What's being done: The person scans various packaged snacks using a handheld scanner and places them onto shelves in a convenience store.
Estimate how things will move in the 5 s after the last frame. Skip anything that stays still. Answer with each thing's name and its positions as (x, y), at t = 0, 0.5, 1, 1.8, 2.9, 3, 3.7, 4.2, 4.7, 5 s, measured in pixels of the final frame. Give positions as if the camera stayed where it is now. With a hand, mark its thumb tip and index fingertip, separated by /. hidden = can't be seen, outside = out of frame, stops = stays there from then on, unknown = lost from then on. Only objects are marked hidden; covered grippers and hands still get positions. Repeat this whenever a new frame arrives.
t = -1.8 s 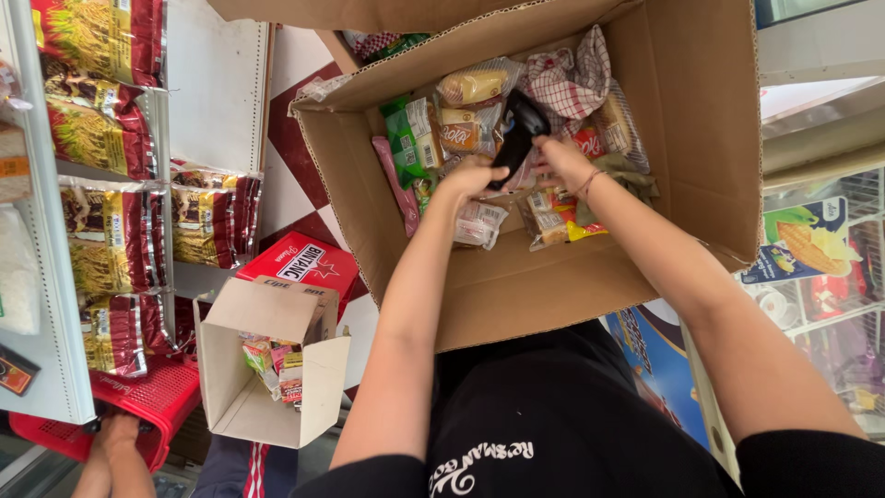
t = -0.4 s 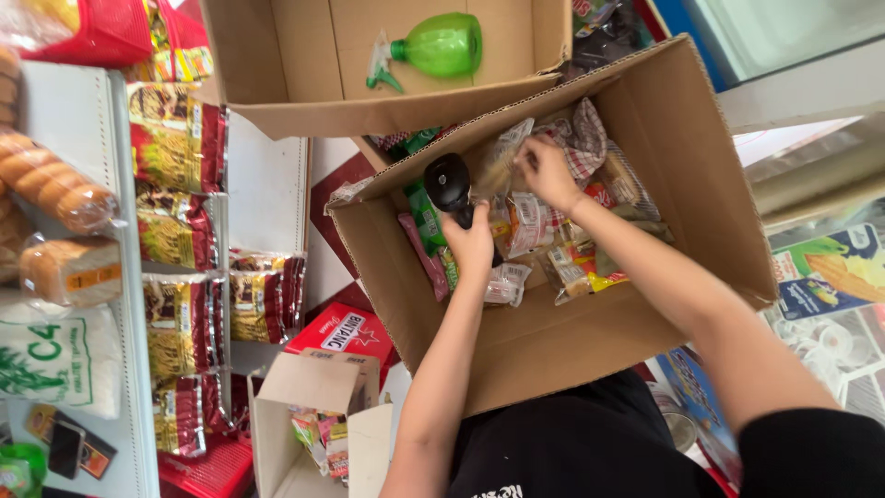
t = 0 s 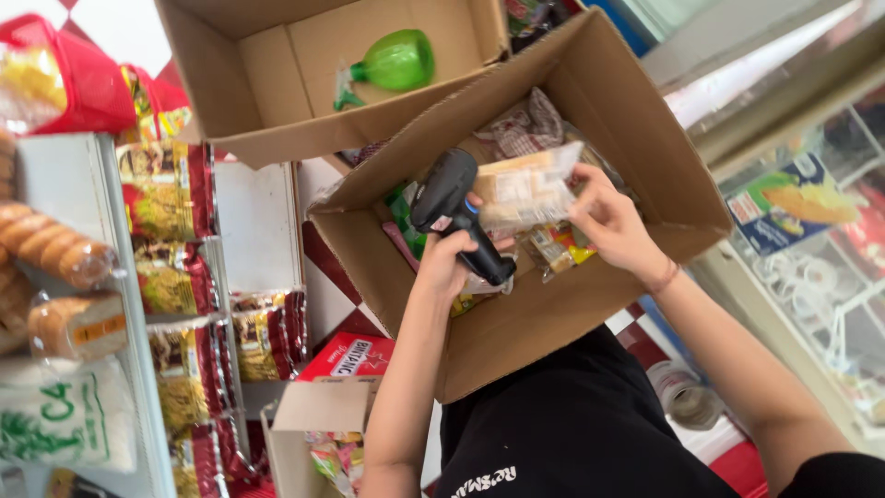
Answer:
black handheld barcode scanner: (449, 205) (588, 228) outside outside outside outside outside hidden hidden hidden
Aoka bread roll pack with red label: (523, 190) (682, 217) outside outside outside outside outside hidden hidden hidden
left hand: (470, 244)/(471, 197) (594, 285)/(614, 238) outside outside outside outside outside unknown
right hand: (569, 212)/(576, 215) (681, 247)/(702, 204) outside outside outside outside outside unknown

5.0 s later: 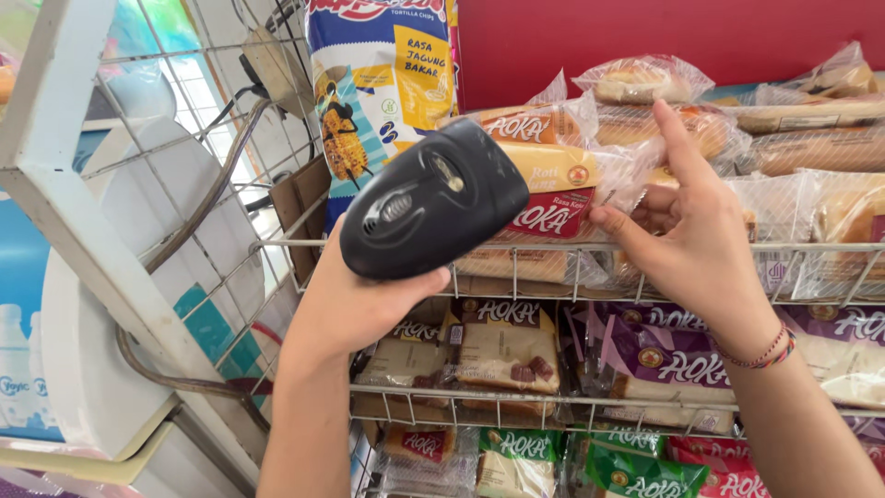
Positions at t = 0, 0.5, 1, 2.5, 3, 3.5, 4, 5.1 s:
black handheld barcode scanner: (431, 201) (444, 199) (466, 225) outside outside outside outside outside
left hand: (446, 274)/(439, 206) (448, 261)/(447, 230) (455, 289)/(453, 265) outside outside outside outside outside
right hand: (600, 213)/(660, 100) (582, 201)/(634, 117) (585, 208)/(622, 156) outside outside outside outside outside

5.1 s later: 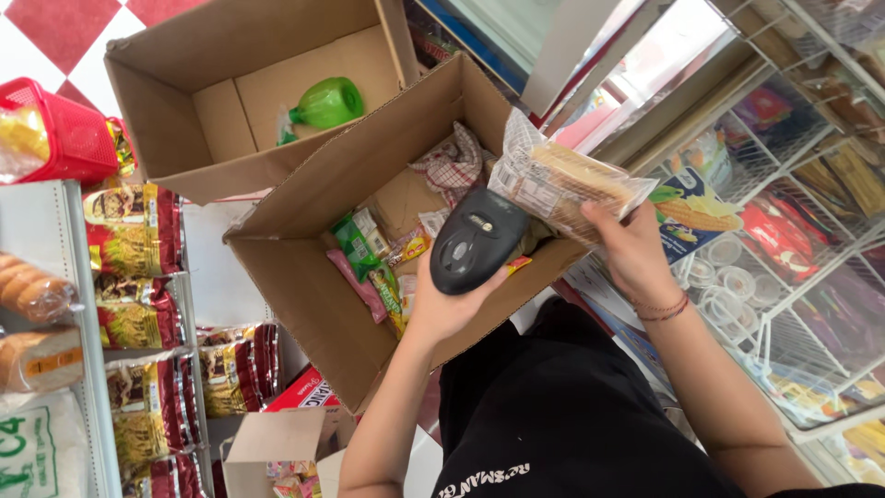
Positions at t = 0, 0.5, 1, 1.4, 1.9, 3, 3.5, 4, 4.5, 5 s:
black handheld barcode scanner: (477, 241) (502, 206) (654, 163) outside hidden hidden hidden (497, 248) (322, 268) (374, 216)
Aoka bread roll pack with orange label: (567, 184) (591, 182) (797, 139) outside hidden hidden hidden hidden hidden hidden
left hand: (503, 273)/(490, 246) (515, 242)/(527, 200) (683, 229)/(708, 99) outside unknown
right hand: (589, 208)/(588, 175) (613, 203)/(646, 133) (820, 181)/(845, 127) outside unknown

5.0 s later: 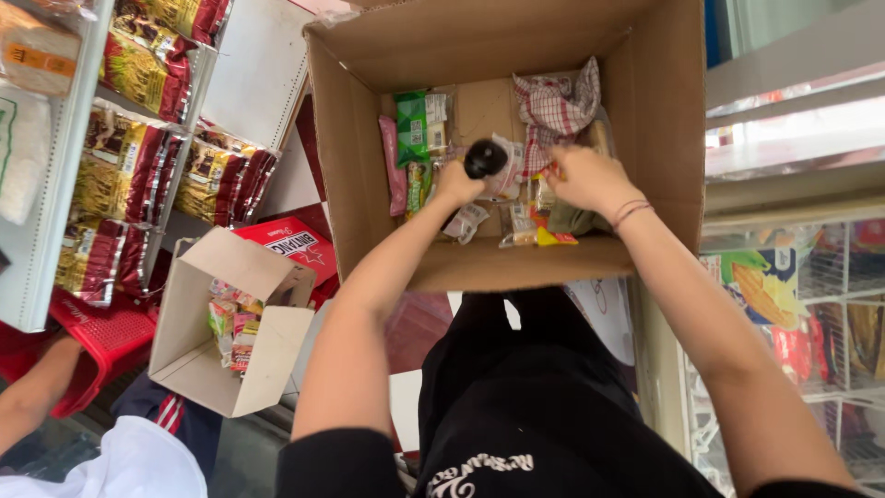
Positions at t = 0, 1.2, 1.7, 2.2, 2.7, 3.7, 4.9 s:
black handheld barcode scanner: (484, 159) (488, 184) (444, 170) (477, 212) (511, 186) outside outside
chicken floss bun in pink-printed wrapper: (506, 169) (506, 286) (475, 251) (501, 235) (595, 184) outside outside
left hand: (488, 182)/(477, 176) (479, 241)/(498, 188) (454, 191)/(451, 193) (491, 223)/(487, 222) (523, 228)/(497, 165) outside outside
right hand: (547, 173)/(546, 148) (563, 266)/(533, 227) (503, 220)/(516, 194) (495, 222)/(491, 226) (584, 197)/(585, 165) outside outside

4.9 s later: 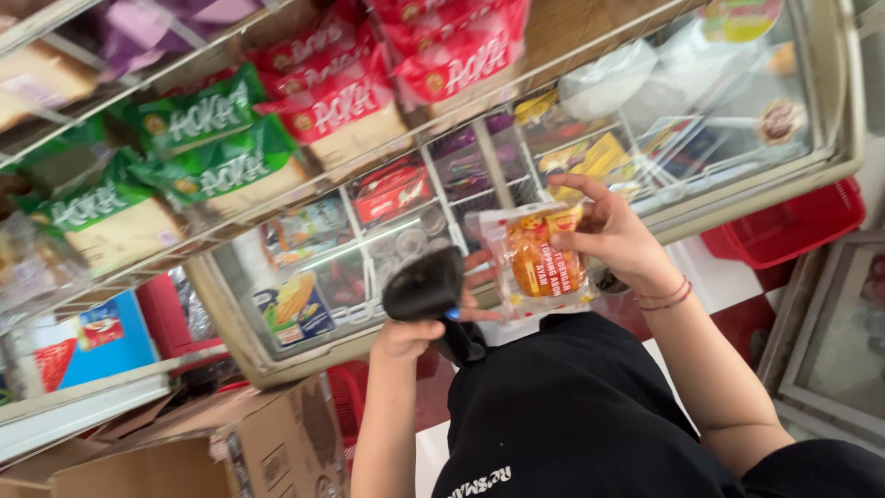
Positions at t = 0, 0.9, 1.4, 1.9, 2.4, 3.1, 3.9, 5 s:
black handheld barcode scanner: (430, 295) (611, 136) (604, 80) (570, 61) (556, 91) (431, 412) outside outside
chicken floss bun in pink-printed wrapper: (536, 257) (669, 70) outside outside (583, 6) hidden hidden hidden
left hand: (440, 328)/(463, 263) (650, 156)/(587, 92) (639, 104)/(584, 35) (602, 77)/(554, 26) (591, 104)/(540, 65) (463, 410)/(453, 410) outside outside
right hand: (551, 243)/(546, 184) (680, 98)/(661, 65) (669, 2)/outside outside (606, 14)/outside (481, 332)/(463, 316) outside outside/(340, 496)

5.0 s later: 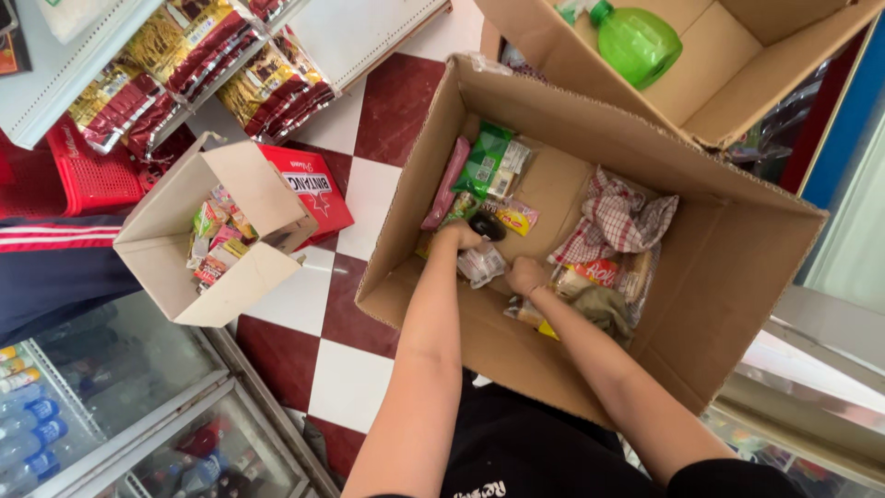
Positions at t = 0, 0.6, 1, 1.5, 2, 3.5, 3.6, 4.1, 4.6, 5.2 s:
black handheld barcode scanner: (484, 225) (546, 230) (507, 265) (525, 409) (555, 436) (459, 388) (461, 398) (465, 467) (684, 485) outside
chicken floss bun in pink-printed wrapper: (481, 263) (522, 265) (534, 200) (555, 218) (568, 231) (555, 316) (562, 325) (589, 297) (652, 375) outside
left hand: (483, 254)/(468, 240) (544, 254)/(530, 236) (523, 304)/(516, 272) (541, 448)/(522, 410) (563, 469)/(549, 437) (473, 433)/(487, 378) (471, 443)/(489, 386) outside/(512, 452) outside/(700, 492) outside
right hand: (497, 263)/(506, 266) (520, 245)/(510, 241) (541, 236)/(533, 226) (536, 297)/(551, 258) (550, 323)/(569, 287) (580, 419)/(600, 330) (586, 446)/(574, 352) (652, 427)/(660, 378) outside outside

